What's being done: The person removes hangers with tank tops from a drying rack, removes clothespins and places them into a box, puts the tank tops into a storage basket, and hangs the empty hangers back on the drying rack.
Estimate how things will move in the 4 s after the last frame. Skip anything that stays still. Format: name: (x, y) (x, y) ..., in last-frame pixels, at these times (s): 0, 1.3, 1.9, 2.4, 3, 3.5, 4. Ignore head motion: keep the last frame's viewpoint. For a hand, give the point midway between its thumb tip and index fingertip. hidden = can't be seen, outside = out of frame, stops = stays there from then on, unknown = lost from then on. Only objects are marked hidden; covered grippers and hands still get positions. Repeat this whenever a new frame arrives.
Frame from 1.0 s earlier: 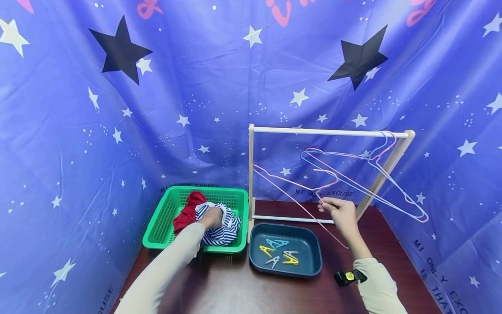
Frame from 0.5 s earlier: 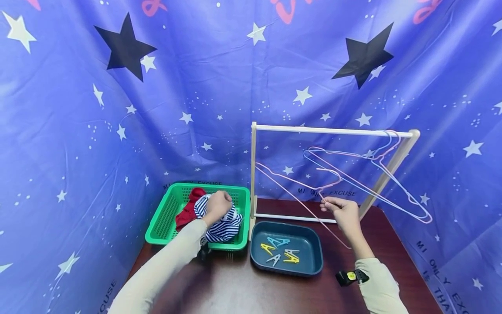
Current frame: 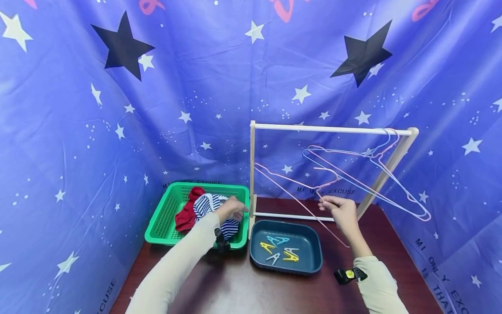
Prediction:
pink wire hanger: (309, 199) (329, 173) (349, 167) (349, 172) (355, 173) (357, 173) hidden
left hand: (249, 209) (253, 218) stops
right hand: (329, 200) (354, 174) (370, 163) (372, 167) (378, 170) (380, 170) unknown

